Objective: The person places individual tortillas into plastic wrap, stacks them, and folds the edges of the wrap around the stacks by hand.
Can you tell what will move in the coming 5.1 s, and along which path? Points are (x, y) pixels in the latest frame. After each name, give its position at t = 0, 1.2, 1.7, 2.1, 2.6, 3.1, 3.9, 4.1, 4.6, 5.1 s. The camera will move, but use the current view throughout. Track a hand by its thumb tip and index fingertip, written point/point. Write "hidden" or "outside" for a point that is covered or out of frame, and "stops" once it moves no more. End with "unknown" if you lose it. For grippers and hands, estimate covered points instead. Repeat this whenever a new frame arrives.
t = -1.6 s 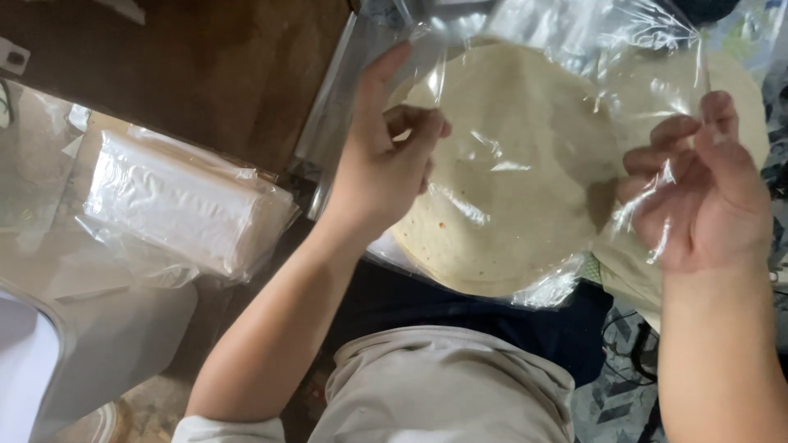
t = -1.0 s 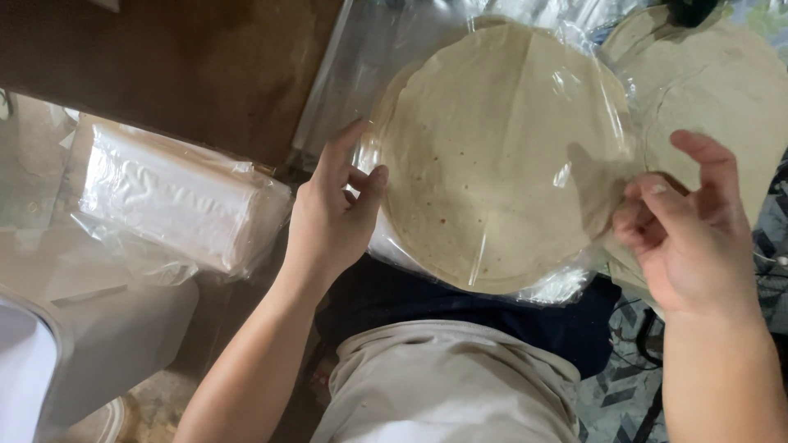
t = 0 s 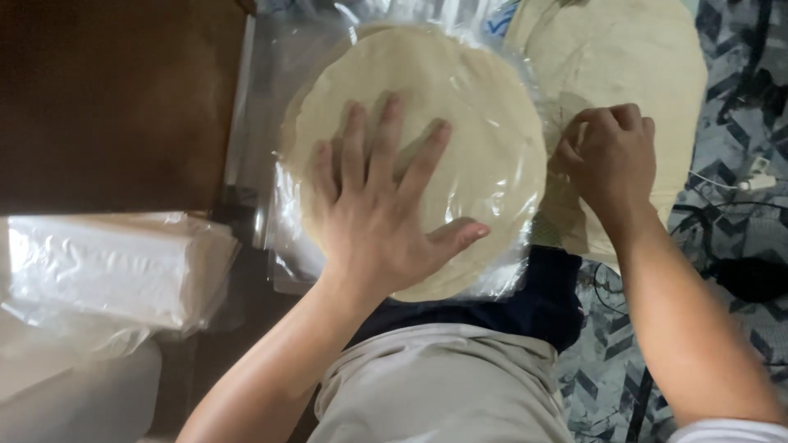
clear plastic sheet: hidden hidden hidden hidden hidden hidden (246, 136) (261, 134) (335, 168) (656, 139)
pale round tortilla: (622, 98) (679, 73) (620, 106) (457, 195) (408, 154) stops
left hand: (487, 228)/(445, 125) (478, 234)/(435, 124) (600, 239)/(559, 99) (365, 168)/(372, 146) (270, 220)/(273, 211) (258, 155)/(258, 150) (221, 102)/(213, 107) (199, 107)/(200, 97) (400, 178)/(355, 185) (244, 129)/(193, 90)
right hand: (564, 146)/(578, 127) (698, 48)/(709, 51) unknown

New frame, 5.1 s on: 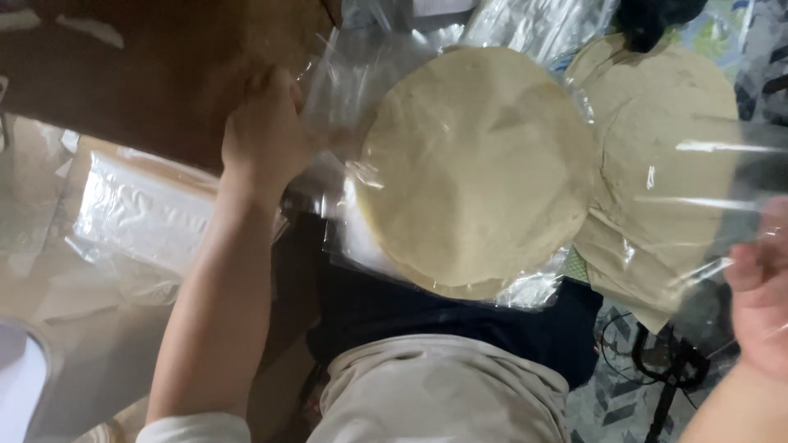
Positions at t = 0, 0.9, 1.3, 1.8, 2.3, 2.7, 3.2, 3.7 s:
clear plastic sheet: (708, 209) (531, 171) (496, 122) (483, 173) (475, 187) stops
left hand: (333, 130)/(298, 90) (416, 121)/(410, 80) (367, 63)/(372, 44) (364, 122)/(374, 98) (369, 188)/(354, 149) (469, 199)/(478, 146) (534, 272)/(516, 164) (530, 264)/(513, 163)
right hand: outside (643, 165)/(663, 134) (672, 126)/(723, 63) (611, 153)/(637, 119) (585, 203)/(632, 158) (515, 225)/(518, 169) (612, 188)/(625, 191) (615, 170)/(627, 171)

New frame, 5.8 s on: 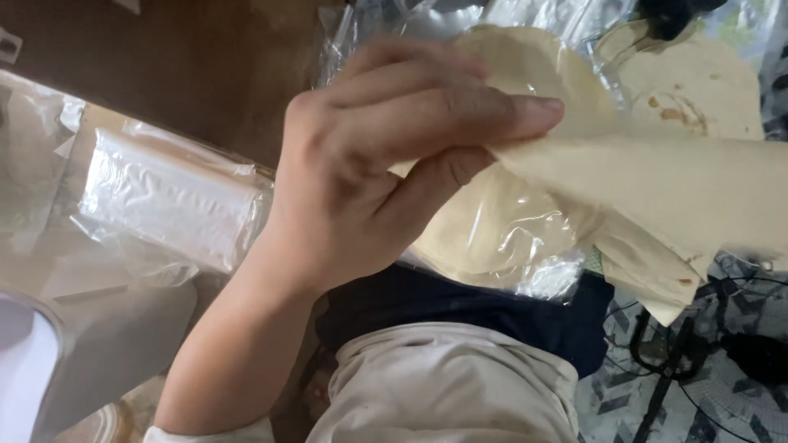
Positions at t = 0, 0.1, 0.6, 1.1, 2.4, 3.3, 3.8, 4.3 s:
clear plastic sheet: hidden hidden hidden (407, 74) (510, 144) (508, 167) stops
pale round tortilla: (665, 185) (604, 136) (508, 159) stops
left hand: (503, 150)/(518, 140) (486, 168)/(511, 157) (336, 124)/(338, 61) (424, 32)/(416, 8) (410, 122)/(402, 61) (519, 169)/(523, 103) (556, 216)/(528, 110) (555, 217)/(530, 115)

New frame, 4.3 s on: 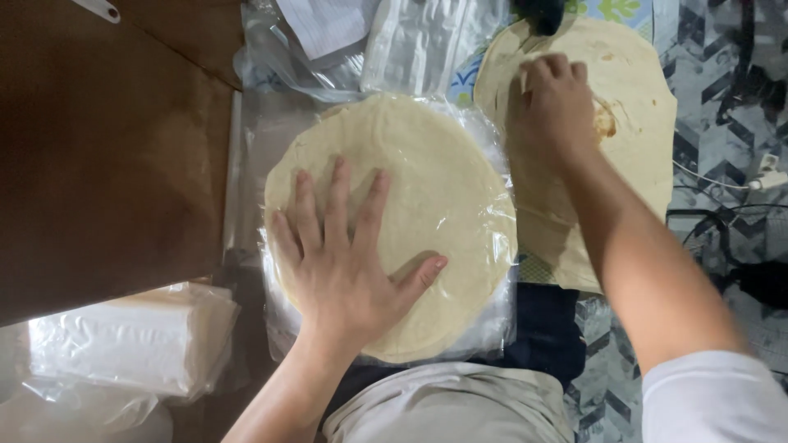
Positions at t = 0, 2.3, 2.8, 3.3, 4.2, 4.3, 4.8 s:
clear plastic sheet: hidden hidden hidden hidden (230, 188) (206, 196) (284, 229)
tortilla with brown scorch mark: (597, 121) hidden outside (295, 223) (357, 209) stops
left hand: (440, 255)/(376, 173) (346, 248)/(331, 185) (429, 437)/(435, 391) (250, 283)/(254, 273) (234, 198)/(238, 198) (196, 199)/(200, 195) (315, 280)/(310, 271)

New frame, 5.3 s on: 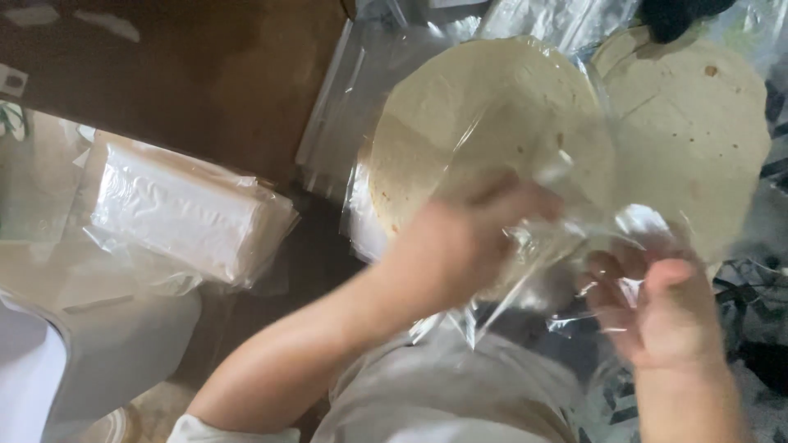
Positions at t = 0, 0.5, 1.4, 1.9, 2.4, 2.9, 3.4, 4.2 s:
clear plastic sheet: (542, 258) (686, 313) (645, 280) (608, 224) (564, 159) (473, 172) (491, 164) (491, 164)
left hand: (488, 220)/(532, 193) (559, 267)/(530, 179) (653, 351)/(664, 227) (334, 84)/(305, 45) (499, 126)/(473, 25) (368, 123)/(349, 82) (453, 152)/(422, 90) (520, 192)/(502, 128)
right hand: (686, 275)/(645, 251) (785, 266)/(752, 270) (731, 271)/(668, 273) unknown

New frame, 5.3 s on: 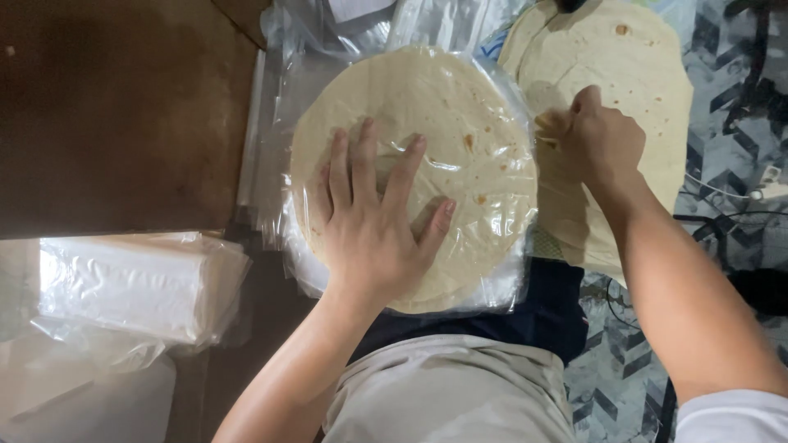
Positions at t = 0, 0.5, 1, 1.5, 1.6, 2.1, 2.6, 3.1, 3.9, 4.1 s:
clear plastic sheet: hidden hidden hidden hidden hidden (281, 147) (271, 156) (312, 218) (420, 139) (428, 157)
tortilla with small brown spots: (616, 98) (758, 131) (502, 417) (395, 137) (374, 153) (355, 195) stops
left hand: (449, 201)/(417, 138) (455, 196)/(426, 134) (551, 365)/(544, 294) (305, 223)/(297, 204) (328, 250)/(334, 239) (289, 195)/(288, 181) (221, 158)/(233, 163) (247, 168)/(290, 207) (248, 145)/(260, 135) (266, 144)/(254, 112)
right hand: (571, 105)/(588, 107) outside unknown

